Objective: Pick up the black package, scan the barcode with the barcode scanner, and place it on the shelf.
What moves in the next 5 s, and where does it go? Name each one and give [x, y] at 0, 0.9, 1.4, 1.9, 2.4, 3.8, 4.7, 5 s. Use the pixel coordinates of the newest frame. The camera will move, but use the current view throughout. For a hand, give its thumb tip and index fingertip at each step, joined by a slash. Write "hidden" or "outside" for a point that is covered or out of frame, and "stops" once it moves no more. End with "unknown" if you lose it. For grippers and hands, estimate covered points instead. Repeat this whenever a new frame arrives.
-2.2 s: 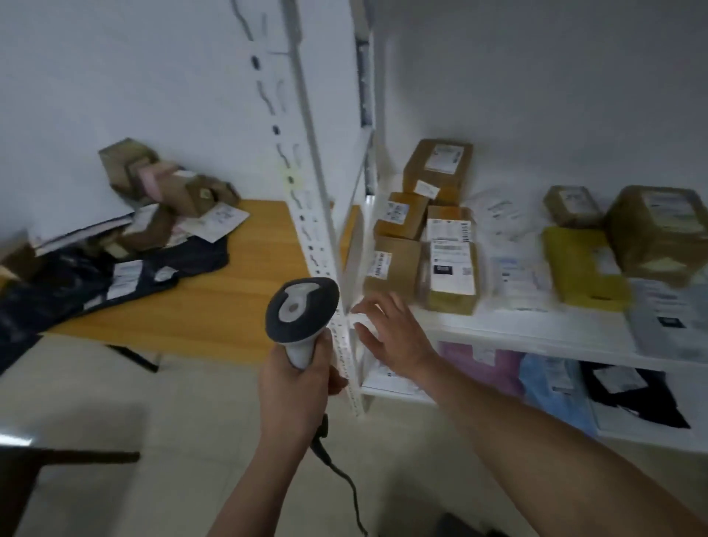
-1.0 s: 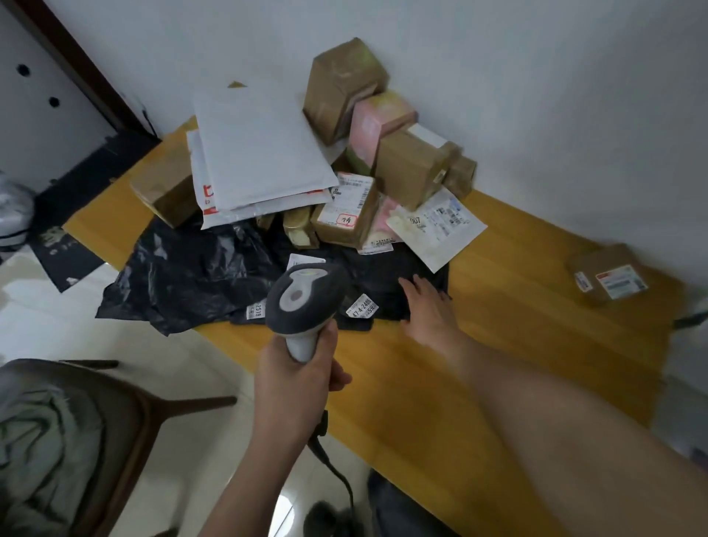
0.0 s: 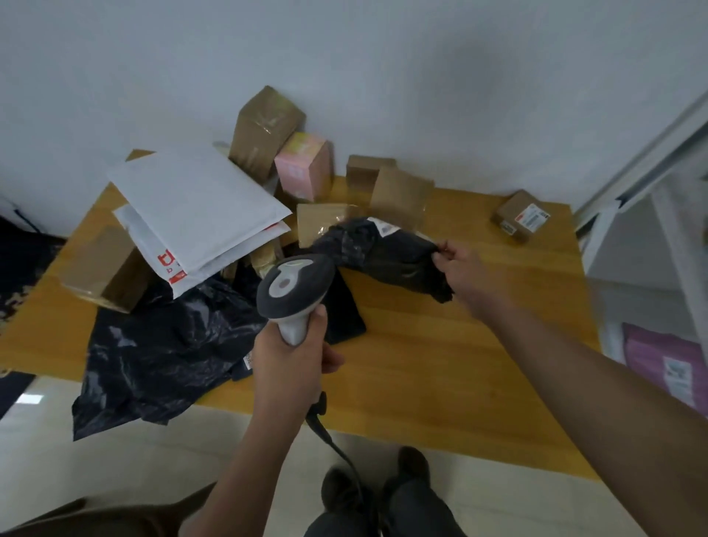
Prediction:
gray and black barcode scanner: [295, 291] [409, 291] [414, 284] [424, 274] [425, 296] [465, 323] [486, 328] [487, 331]
black plastic package: [382, 255] [448, 308] [455, 291] [506, 259] [495, 284] [459, 321] stops
left hand: [318, 305]/[327, 342] [431, 308]/[432, 342] [432, 300]/[445, 338] [444, 292]/[455, 326] [446, 316]/[449, 350] [489, 338]/[480, 366] [514, 342]/[504, 372] [516, 344]/[507, 376]
right hand: [433, 252]/[424, 255] [486, 335]/[524, 294] [486, 310]/[482, 308] [527, 286]/[515, 290] [470, 352]/[477, 325] [447, 366]/[465, 317] stops

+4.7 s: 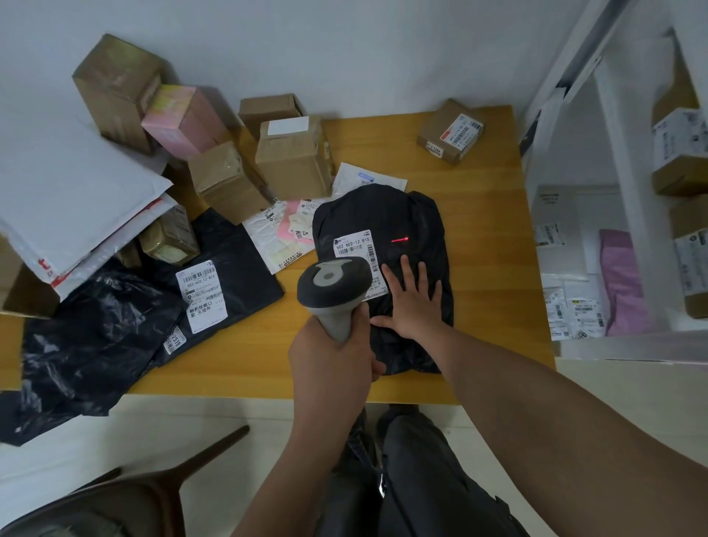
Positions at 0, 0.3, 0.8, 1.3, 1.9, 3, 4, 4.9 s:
gray and black barcode scanner: [334, 289] [335, 292] [337, 290] [331, 300] [378, 508] outside outside outside
black plastic package: [381, 268] [384, 269] [386, 266] [389, 271] [454, 425] outside outside outside
left hand: [362, 300]/[362, 333] [364, 302]/[365, 337] [367, 299]/[364, 327] [358, 310]/[353, 328] [419, 527]/outside outside outside outside
right hand: [369, 319]/[387, 263] [369, 319]/[387, 264] [369, 319]/[387, 263] [392, 306]/[443, 270] [474, 367]/[473, 365] outside outside outside

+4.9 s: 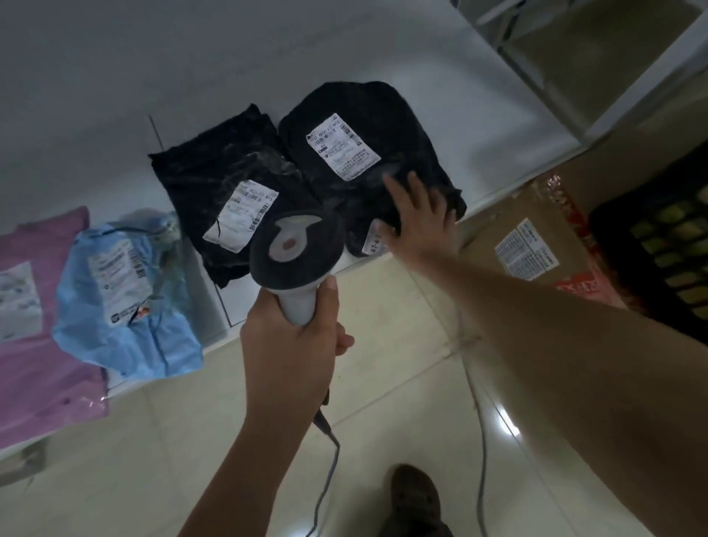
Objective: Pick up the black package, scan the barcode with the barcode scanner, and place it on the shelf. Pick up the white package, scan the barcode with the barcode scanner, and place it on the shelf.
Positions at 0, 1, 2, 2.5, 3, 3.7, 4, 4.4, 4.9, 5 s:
black plastic package: [365, 161] [393, 182] stops
right hand: [378, 219]/[388, 176] outside unknown

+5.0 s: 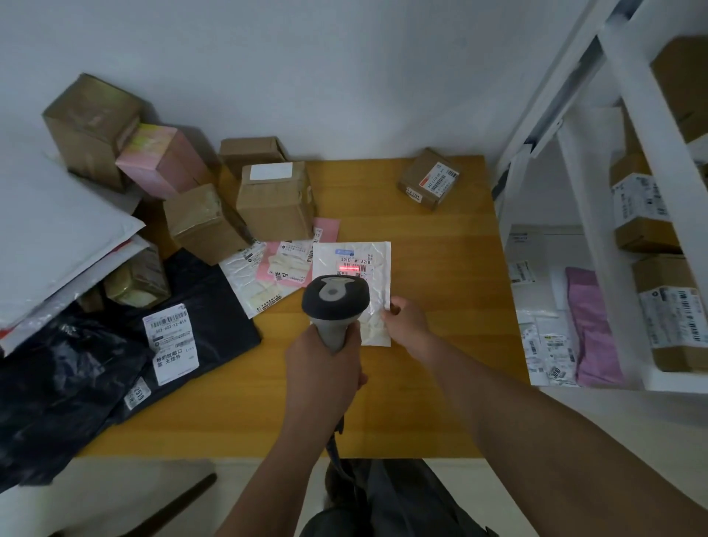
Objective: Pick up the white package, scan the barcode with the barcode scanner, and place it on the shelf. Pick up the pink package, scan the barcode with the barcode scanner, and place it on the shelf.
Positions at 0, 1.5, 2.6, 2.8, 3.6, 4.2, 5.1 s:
gray and black barcode scanner: [335, 302] hidden outside outside outside outside outside
white padded mailer with blue-marked label: [353, 290] outside outside outside outside outside hidden
right hand: [383, 307]/[385, 297] outside outside outside outside outside outside

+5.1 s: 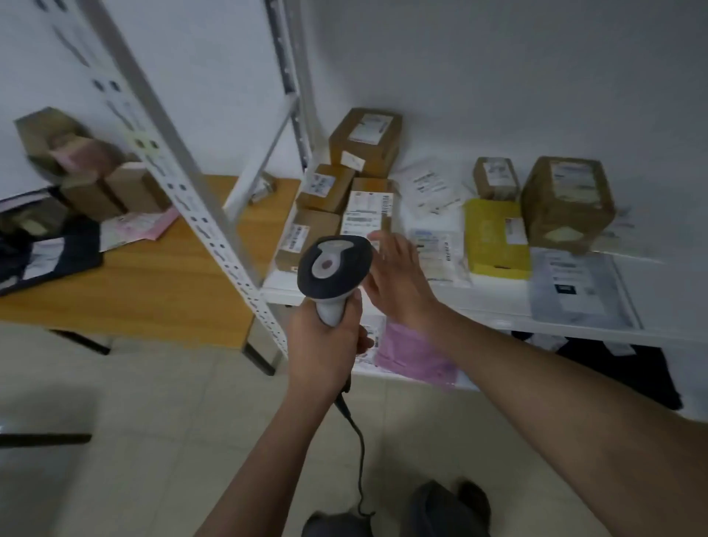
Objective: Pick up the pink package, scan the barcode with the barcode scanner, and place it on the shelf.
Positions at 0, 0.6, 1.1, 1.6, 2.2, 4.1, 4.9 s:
gray and black barcode scanner: [334, 271] outside outside [26, 209] [65, 218] [73, 216] [47, 313]
pink padded mailer: [146, 225] [146, 225] [146, 225] [146, 222] [170, 238] [150, 236] [154, 286]
left hand: [352, 293]/[357, 321] outside/[27, 332] [14, 221]/[25, 240] [37, 213]/[42, 229] [68, 223]/[68, 242] [83, 225]/[76, 235] [48, 337]/[43, 367]
right hand: [370, 273]/[364, 249] [134, 289]/[134, 276] [142, 239]/[153, 240] [149, 242]/[149, 240] [177, 255]/[180, 254] [171, 254]/[172, 257] [190, 328]/[187, 325]

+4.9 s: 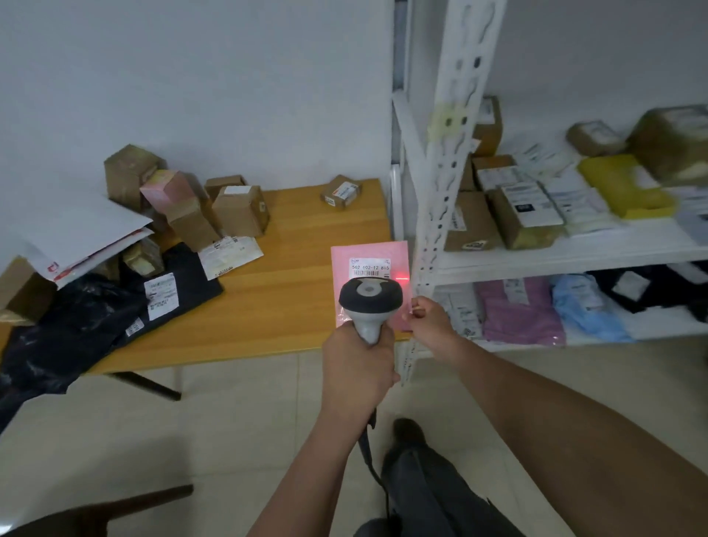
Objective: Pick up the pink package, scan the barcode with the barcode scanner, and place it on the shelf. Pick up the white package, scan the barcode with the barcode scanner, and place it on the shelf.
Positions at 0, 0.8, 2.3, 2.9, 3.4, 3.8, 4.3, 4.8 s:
gray and black barcode scanner: [371, 301] [693, 231] outside outside [488, 248] [296, 285] [184, 253] [169, 255]
pink padded mailer: [372, 279] outside outside outside hidden hidden hidden hidden
left hand: [383, 323]/[384, 352] outside outside outside [514, 256]/[523, 285] [322, 286]/[345, 311] [200, 252]/[216, 271] [183, 253]/[194, 268]
right hand: [404, 316]/[402, 312] outside outside outside [497, 284]/[479, 273] [357, 297]/[344, 285] [259, 260]/[268, 260] [255, 257]/[260, 258]

